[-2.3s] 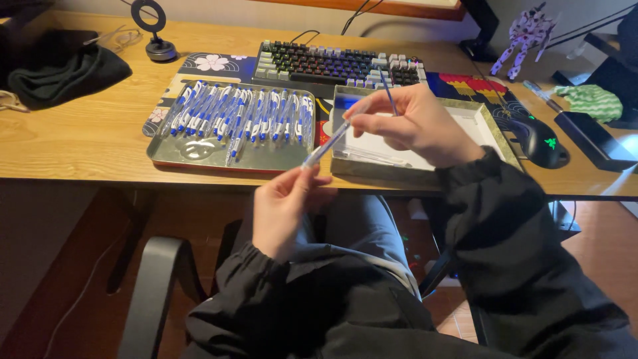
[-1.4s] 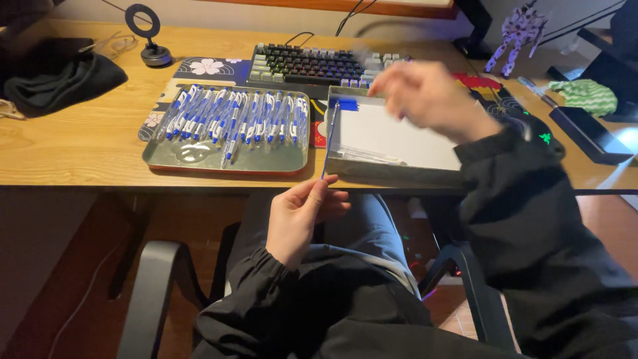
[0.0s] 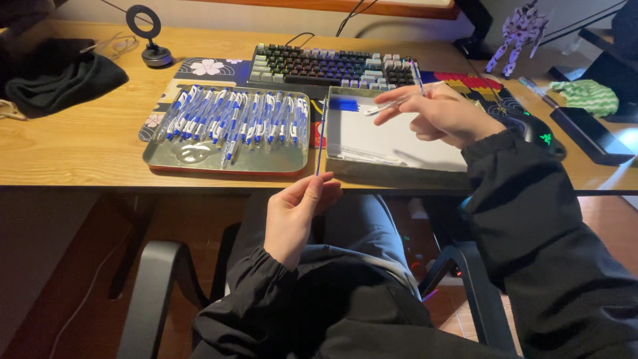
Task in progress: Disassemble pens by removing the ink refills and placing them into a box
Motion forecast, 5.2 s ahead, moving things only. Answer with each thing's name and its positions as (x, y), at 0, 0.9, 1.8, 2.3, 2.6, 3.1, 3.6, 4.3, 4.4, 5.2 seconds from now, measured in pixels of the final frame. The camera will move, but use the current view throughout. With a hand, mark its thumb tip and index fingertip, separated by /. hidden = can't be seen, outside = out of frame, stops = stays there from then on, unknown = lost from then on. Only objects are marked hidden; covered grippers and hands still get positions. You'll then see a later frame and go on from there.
blue ink refill rod: (418, 80) (387, 131) (367, 114) (399, 86) (460, 89) (462, 104) (467, 102) (378, 136) (365, 144) (466, 146)
clear pen barrel with white clip: (391, 104) (375, 156) (370, 160) stops
blue ink refill: (321, 138) (323, 138) (332, 143) (340, 143) (341, 144) (336, 143) (331, 141) (339, 142) (340, 141) (461, 163)
left hand: (320, 179)/(331, 172) (320, 180)/(331, 173) (325, 183)/(336, 178) (329, 185)/(340, 182) (330, 187)/(342, 185) (326, 186)/(339, 185) (323, 185)/(337, 183) (330, 186)/(342, 183) (331, 185)/(343, 180) (330, 199)/(335, 180)
right hand: (400, 109)/(375, 99) (373, 154)/(373, 145) (339, 130)/(335, 134) (362, 105)/(359, 106) (446, 102)/(451, 112) (460, 119)/(472, 123) (473, 117)/(484, 102) (355, 133)/(346, 145) (340, 140)/(330, 149) (453, 168)/(448, 169)

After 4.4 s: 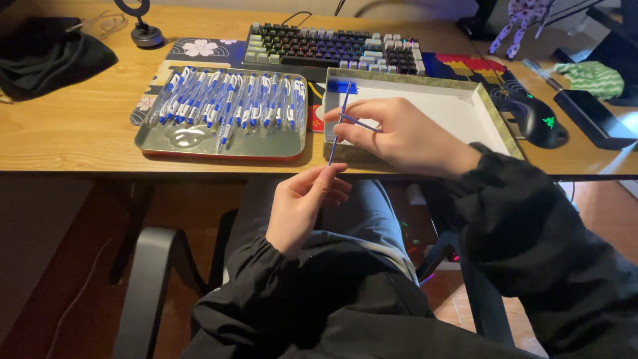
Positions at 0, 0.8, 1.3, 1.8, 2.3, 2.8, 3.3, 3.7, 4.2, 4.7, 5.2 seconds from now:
blue ink refill rod: (367, 126) (469, 130) (480, 136) (464, 117) (445, 150) (420, 161) (414, 163) (411, 165) (444, 152) (400, 171) (398, 172)
blue ink refill: (340, 124) (463, 147) (472, 157) hidden hidden hidden hidden hidden hidden hidden hidden
clear pen with white clip: (227, 122) (227, 122) (227, 122) (227, 122) (227, 122) (229, 115) (229, 111) (216, 99) (383, 159) (360, 187) (348, 173)
blue pen push button: hidden hidden hidden hidden hidden hidden hidden hidden (424, 147) (375, 172) (366, 156)
left hand: (330, 170)/(343, 165) (330, 184)/(335, 165) (331, 190)/(341, 175) (332, 191)/(345, 179) (338, 187)/(347, 176) (247, 107)/(248, 93) (224, 118)/(220, 114) (208, 109)/(213, 102) (334, 177)/(347, 160) (360, 196)/(363, 184) (341, 174)/(347, 179)
right hand: (340, 121)/(330, 132) (455, 153)/(450, 154) (464, 153)/(464, 161) (454, 128)/(450, 148) (441, 134)/(410, 140) (409, 150)/(386, 160) (401, 157)/(379, 167) (397, 158)/(376, 169) (430, 140)/(404, 133) (382, 163)/(363, 165) (382, 166)/(364, 167)

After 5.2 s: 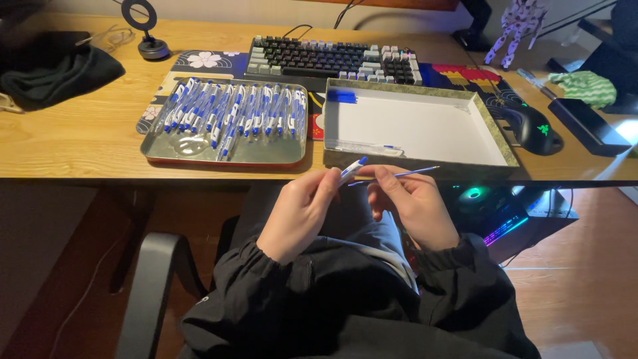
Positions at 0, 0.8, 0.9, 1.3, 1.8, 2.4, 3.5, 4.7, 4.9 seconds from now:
blue ink refill rod: (394, 176) (393, 176) (393, 177) (390, 178) (392, 179) (389, 181) (395, 181) (393, 170) (405, 169)
clear pen with white clip: (345, 177) (343, 182) (343, 182) (344, 178) (349, 181) (352, 187) (348, 184) (352, 189) (353, 193)
blue pen push button: (363, 161) (364, 165) (364, 165) (362, 161) (365, 165) (364, 173) (333, 153) (363, 176) (366, 179)
left hand: (338, 178)/(344, 183) (349, 193)/(348, 175) (348, 194)/(348, 175) (338, 177)/(345, 170) (345, 186)/(347, 172) (352, 195)/(351, 181) (353, 180)/(350, 166) (357, 200)/(352, 188) (356, 204)/(350, 193)
right hand: (378, 170)/(360, 171) (378, 170)/(361, 173) (378, 171)/(360, 173) (374, 173)/(358, 173) (372, 173)/(358, 181) (370, 175)/(355, 181) (370, 172)/(350, 171) (356, 184)/(358, 172) (366, 176)/(368, 168)

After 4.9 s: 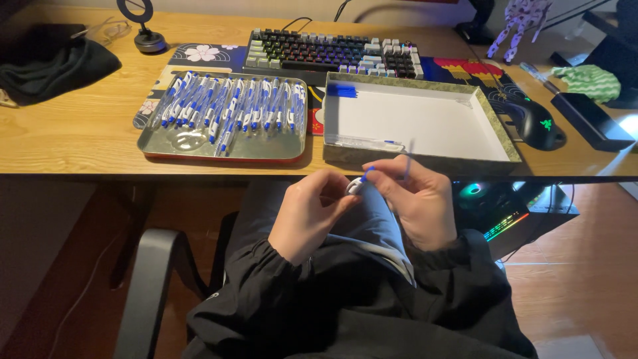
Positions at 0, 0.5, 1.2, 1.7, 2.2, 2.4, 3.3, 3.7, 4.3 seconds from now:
blue ink refill rod: (408, 165) (415, 55) (335, 83) (326, 76) (346, 69) (352, 65) (380, 47) hidden hidden
clear pen with white clip: (354, 188) (353, 208) (343, 202) (346, 203) (323, 186) (313, 156) (338, 74) hidden hidden
blue pen push button: (368, 175) (382, 94) (340, 92) stops
blue ink refill: hidden hidden hidden hidden hidden hidden (330, 131) (337, 123) (325, 118)
left hand: (357, 200)/(352, 189) (360, 203)/(364, 197) (352, 199)/(357, 190) (352, 204)/(356, 194) (325, 171)/(325, 144) (290, 146)/(283, 126) (322, 164)/(333, 160) (325, 166)/(335, 165) (315, 161)/(326, 161)
right hand: (367, 171)/(369, 164) (381, 76)/(381, 77) (342, 97)/(341, 96) (335, 94)/(337, 91) (326, 83)/(331, 95) (327, 145)/(325, 144) (337, 74)/(331, 75) unknown

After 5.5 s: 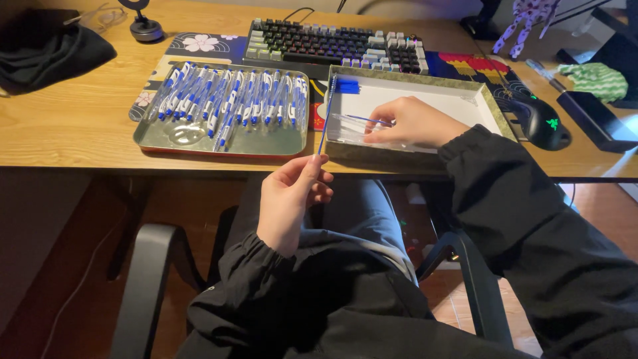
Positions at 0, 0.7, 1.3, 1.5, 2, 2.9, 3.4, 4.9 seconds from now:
blue ink refill rod: (373, 121) (373, 128) (374, 69) (408, 34) (511, 59) (467, 79) hidden (479, 134)
clear pen with white clip: (361, 127) (375, 142) stops
blue ink refill: (327, 116) (328, 117) (334, 119) (334, 120) (332, 118) (331, 119) (338, 124) (462, 158)
left hand: (317, 158)/(325, 158) (318, 161)/(327, 160) (320, 160)/(332, 159) (319, 160)/(331, 160) (320, 161)/(330, 160) (319, 162)/(330, 162) (326, 165)/(336, 166) (335, 174)/(347, 180)
right hand: (366, 142)/(368, 128) (371, 133)/(371, 135) (338, 96)/(332, 102) (367, 65)/(360, 72) (485, 80)/(497, 92) (475, 94)/(476, 101) (380, 113)/(367, 114) (462, 151)/(475, 164)

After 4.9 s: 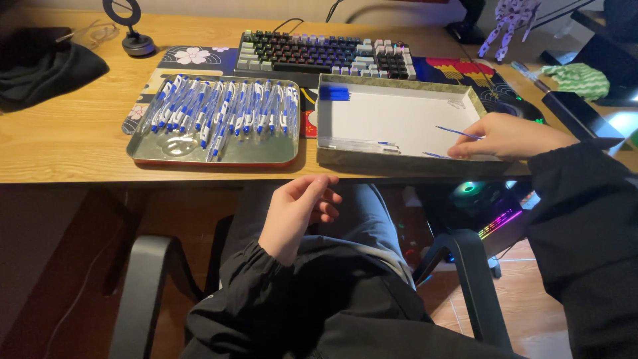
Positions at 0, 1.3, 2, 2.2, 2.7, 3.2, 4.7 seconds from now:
blue ink refill rod: (466, 135) hidden (405, 151) (406, 150) (407, 149) (409, 156) (436, 154)
left hand: (325, 178)/(338, 183) (340, 188)/(345, 165) (281, 175)/(271, 161) (274, 169)/(270, 162) (274, 166)/(271, 164) (279, 170)/(277, 170) (317, 162)/(315, 154)
right hand: (450, 152)/(463, 163) (459, 111)/(449, 130) (400, 175)/(407, 158) (402, 170)/(406, 157) (405, 167)/(412, 156) (411, 175)/(418, 164) (435, 139)/(405, 143)

